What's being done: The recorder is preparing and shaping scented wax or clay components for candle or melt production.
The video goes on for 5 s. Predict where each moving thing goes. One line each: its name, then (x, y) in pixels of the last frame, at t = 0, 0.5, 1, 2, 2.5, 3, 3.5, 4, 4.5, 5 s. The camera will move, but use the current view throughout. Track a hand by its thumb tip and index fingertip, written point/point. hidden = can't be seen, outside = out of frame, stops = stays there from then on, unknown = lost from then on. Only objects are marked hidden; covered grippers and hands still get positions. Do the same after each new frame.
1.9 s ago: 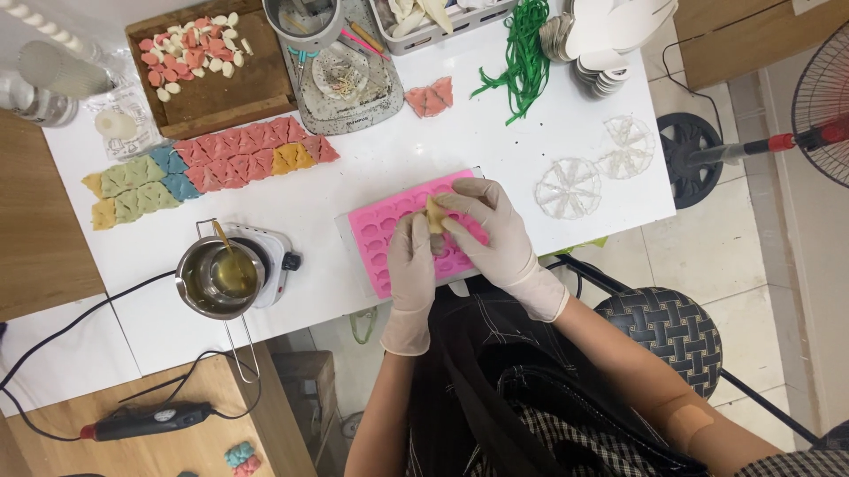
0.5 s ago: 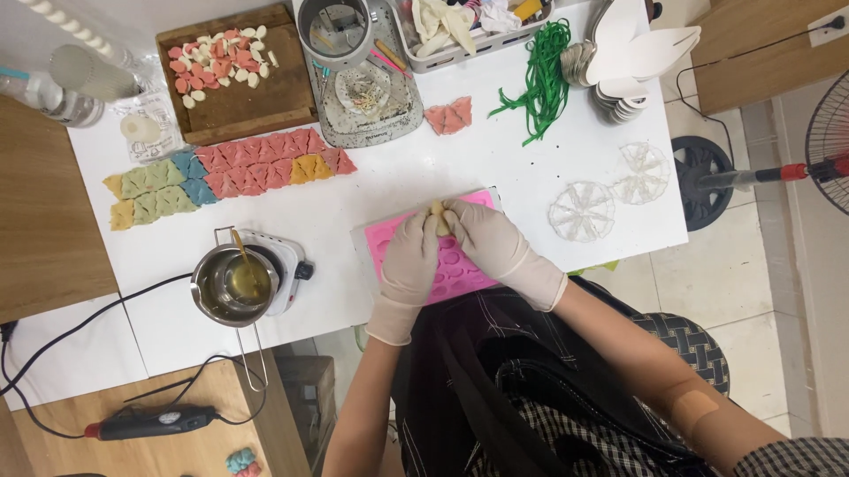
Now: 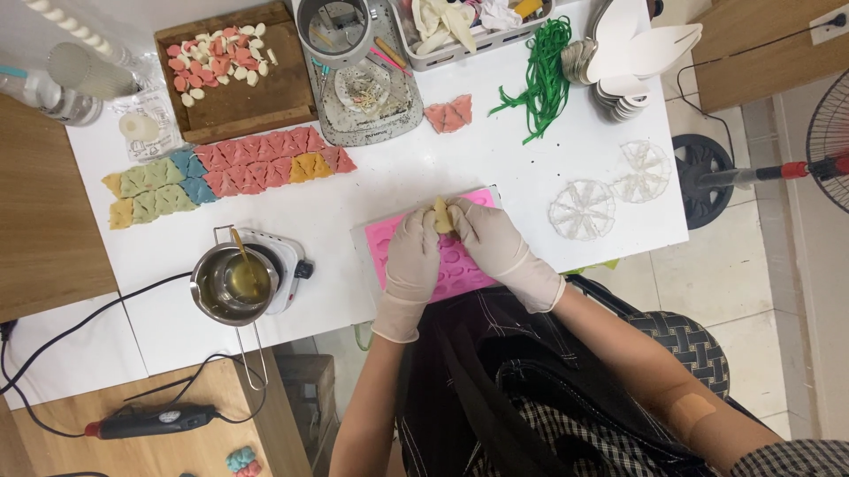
yellow triangular wax piece: (442, 216) (424, 194) (445, 197) (452, 203) (452, 208) (448, 213) (433, 227) (454, 239) (462, 230) (311, 256)
small clear plastic mold: (444, 220) (430, 200) (450, 199) (457, 204) (458, 208) (455, 212) (510, 179) (536, 199) (532, 199) (513, 188)
left hand: (431, 224)/(427, 211) (421, 204)/(422, 189) (429, 206)/(433, 196) (422, 205)/(450, 201) (428, 212)/(443, 202) (428, 216)/(439, 193) (415, 218)/(433, 215) (432, 228)/(439, 216) (423, 226)/(448, 212) (284, 264)/(299, 238)
right hand: (453, 210)/(447, 204) (458, 200)/(446, 190) (462, 195)/(455, 181) (457, 234)/(450, 176) (458, 231)/(452, 183) (454, 236)/(450, 190) (522, 198)/(503, 160) (570, 196)/(533, 173) (557, 192)/(526, 166) (529, 184)/(503, 167)

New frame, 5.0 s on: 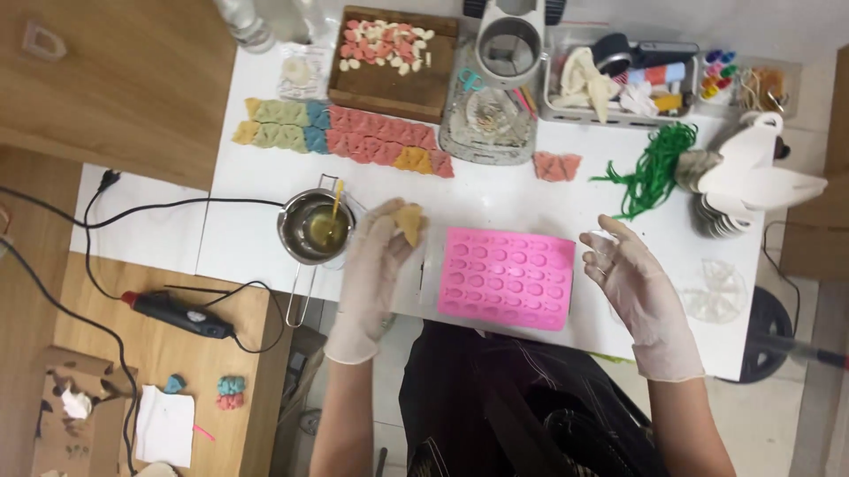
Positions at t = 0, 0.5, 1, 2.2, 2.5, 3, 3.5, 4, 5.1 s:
yellow triangular wax piece: (409, 221) (213, 114) (253, 98) (247, 96) (259, 100) (264, 107) (255, 112) stops
small clear plastic mold: (601, 244) (583, 238) (591, 245) (586, 243) (586, 244) (587, 240) (586, 235) (585, 247) (538, 274)
frosted glass cup: (288, 19) (288, 19) (288, 19) (288, 19) (288, 19) (288, 19) (299, 2) (286, 6) (496, 296)
left hand: (384, 218)/(401, 203) (188, 108)/(209, 102) (245, 98)/(245, 97) (246, 100)/(248, 100) (255, 106)/(257, 105) (260, 116)/(263, 110) (329, 32)/(309, 17) (304, 35)/(296, 27) (495, 325)/(489, 309)
right hand: (621, 245)/(598, 222) (604, 230)/(588, 214) (607, 237)/(598, 230) (601, 234)/(593, 229) (603, 237)/(594, 231) (602, 231)/(595, 227) (601, 224)/(595, 223) (599, 238)/(593, 233) (558, 289)/(553, 261)

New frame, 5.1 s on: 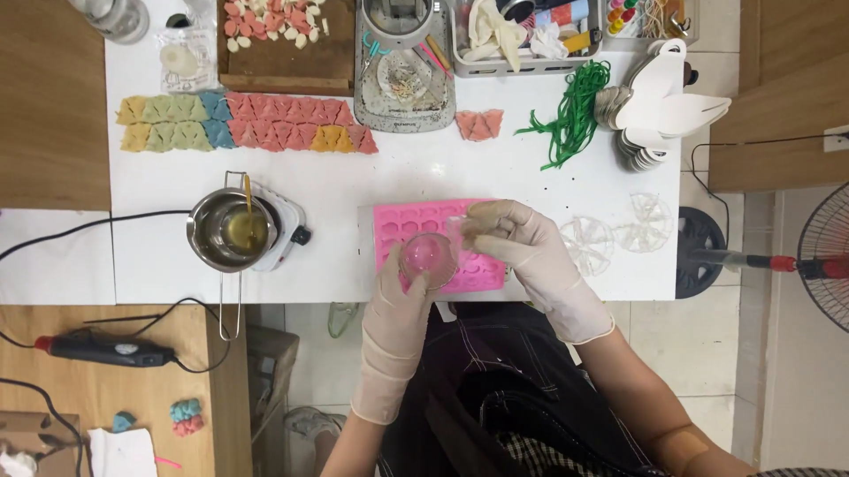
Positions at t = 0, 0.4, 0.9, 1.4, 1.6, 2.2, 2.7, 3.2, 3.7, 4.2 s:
small clear plastic mold: (460, 231) (481, 224) (449, 240) (384, 251) (359, 249) (347, 233) (352, 230) (341, 228) (387, 215) (387, 209)
frosted glass cup: (427, 260) (424, 260) (448, 261) (419, 246) stops
thin pink tool: (430, 56) (430, 56) (430, 56) (430, 56) hidden hidden hidden outside (449, 198) (410, 233)
left hand: (431, 290)/(420, 274) (434, 291)/(424, 272) (444, 271)/(422, 228) (373, 265)/(362, 232) (349, 265)/(342, 235) (335, 247)/(329, 223) (339, 243)/(334, 215) (317, 243)/(324, 227) (378, 232)/(374, 206) (360, 222)/(371, 213)
right hand: (482, 242)/(474, 213) (501, 222)/(487, 204) (477, 241)/(467, 223) (449, 94)/(445, 85) (433, 48)/(448, 50) (421, 16)/(411, 9) (405, 1)/outside (444, 21)/(453, 9) (463, 205)/(456, 201) (411, 237)/(420, 235)

